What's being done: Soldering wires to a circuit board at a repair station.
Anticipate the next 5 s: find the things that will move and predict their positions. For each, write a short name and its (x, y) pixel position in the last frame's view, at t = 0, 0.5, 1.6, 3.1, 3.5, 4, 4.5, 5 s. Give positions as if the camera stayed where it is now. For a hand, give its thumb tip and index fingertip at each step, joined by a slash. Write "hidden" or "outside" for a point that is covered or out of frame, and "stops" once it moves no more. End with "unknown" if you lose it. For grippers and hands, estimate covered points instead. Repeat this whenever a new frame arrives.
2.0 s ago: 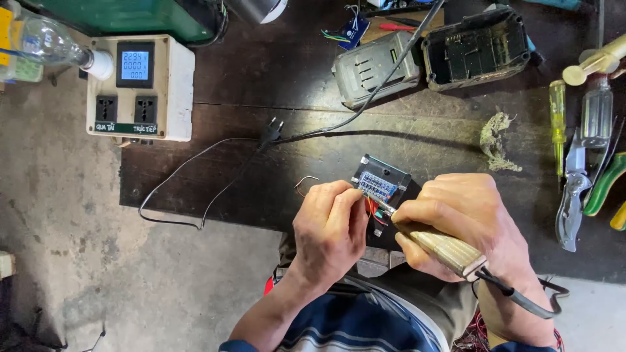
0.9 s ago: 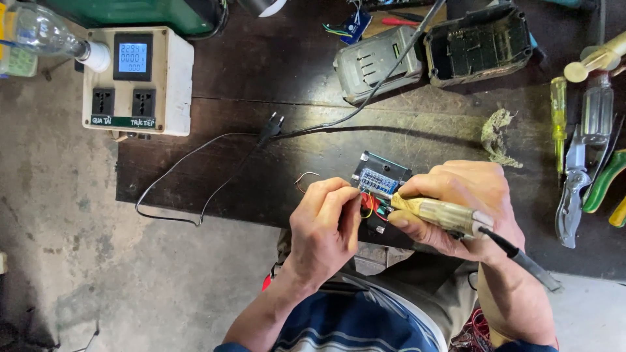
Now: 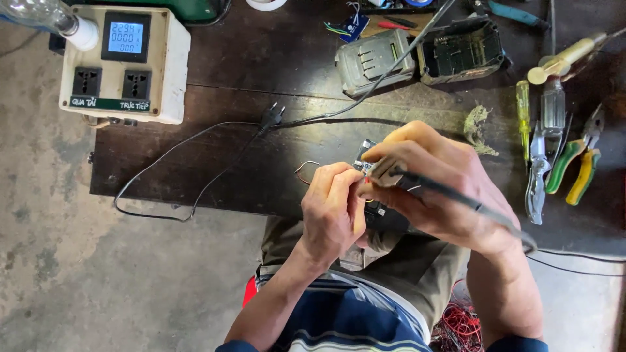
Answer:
soldering iron with yellowish handle: (385, 173) (413, 193) (544, 277) (504, 279) (501, 266) (494, 265) (480, 261) (477, 267)
short blue wire: hidden hidden (324, 186) (307, 197) (302, 198) stops
short white wire: (306, 163) (306, 163) (306, 163) (306, 163) (306, 163) (303, 166) (300, 170) (277, 156)
left hand: (358, 182)/(361, 178) (363, 182)/(362, 180) (318, 192)/(321, 197) (304, 195)/(300, 186) (286, 171)/(287, 164) (314, 163)/(310, 166) (300, 179)/(305, 182) (280, 167)/(282, 161)
right hand: (365, 194)/(369, 156) (385, 210)/(407, 176) (584, 274)/(584, 269) (529, 317)/(523, 285) (515, 295)/(516, 274) (506, 291)/(510, 273) (473, 283)/(489, 276) (475, 288)/(480, 292)

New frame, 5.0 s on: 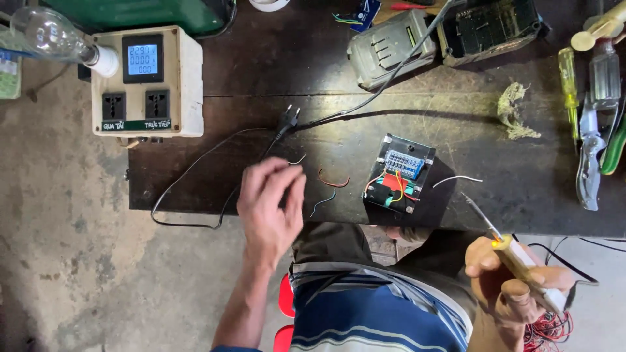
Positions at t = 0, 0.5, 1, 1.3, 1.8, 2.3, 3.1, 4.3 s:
soldering iron with yellowish handle: (521, 264) (531, 271) (457, 261) (458, 254) (463, 251) (506, 240) (464, 202) (456, 196)
short blue wire: (322, 202) (354, 223) (392, 247) (419, 263) (420, 256) (383, 178) (385, 177) hidden
left hand: (298, 174)/(300, 168) (328, 193)/(330, 199) (398, 263)/(403, 261) (414, 264)/(415, 266) (420, 254)/(416, 252) (388, 183)/(388, 178) stops
right hand: (520, 288)/(527, 292) (518, 292)/(538, 275) (427, 279)/(464, 277) (435, 274)/(464, 270) (444, 264)/(456, 261) (483, 253)/(498, 212) (436, 205)/(450, 178) (421, 193)/(440, 177)

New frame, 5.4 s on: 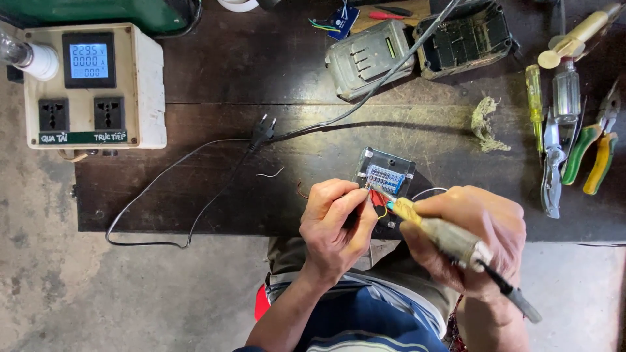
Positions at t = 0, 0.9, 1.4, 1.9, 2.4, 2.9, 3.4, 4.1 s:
soldering iron with yellowish handle: (440, 233) (449, 224) (455, 227) (461, 239) (474, 242) (469, 234) (465, 231) (465, 230)
right hand: (409, 224)/(419, 206) (419, 222)/(430, 201) (428, 223)/(439, 203) (445, 239)/(453, 221) (463, 249)/(472, 228) (459, 239)/(457, 221) stops

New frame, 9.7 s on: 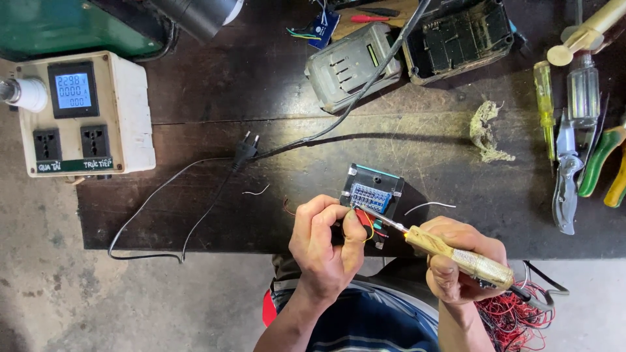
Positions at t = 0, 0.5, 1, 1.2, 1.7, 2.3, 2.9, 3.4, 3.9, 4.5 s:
soldering iron with yellowish handle: (455, 254) (456, 255) (455, 254) (455, 254) (469, 256) (475, 257) (459, 253) stops
right hand: (440, 263)/(442, 241) (444, 265)/(447, 240) (440, 263)/(442, 240) (440, 263)/(444, 241) (458, 265)/(461, 241) (466, 266)/(471, 243) (447, 258)/(451, 236) (440, 257)/(445, 235) (442, 256)/(445, 235) (446, 257)/(445, 234)

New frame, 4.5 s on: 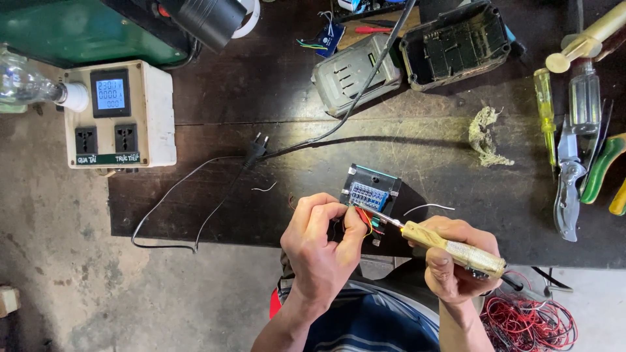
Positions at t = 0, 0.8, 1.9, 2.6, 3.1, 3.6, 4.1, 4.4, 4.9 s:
soldering iron with yellowish handle: (449, 247) (456, 248) (486, 247) (499, 254) (504, 253) (491, 242) (422, 308) (436, 333) (438, 343)
blue solder spool: outside outside outside outside (295, 6) (282, 291) (318, 307) outside outside
left hand: (344, 205)/(345, 216) (345, 206)/(344, 216) (308, 83)/(316, 76) outside (307, 18)/(285, 21) (284, 309)/(298, 262) (325, 341)/(324, 271) outside/(367, 337) outside
right hand: (435, 253)/(437, 232) (444, 253)/(449, 231) (501, 255)/(486, 232) (515, 263)/(499, 242) (527, 262)/(516, 241) (497, 262)/(505, 243) (368, 323)/(414, 321) outside/(426, 346) (403, 351)/outside

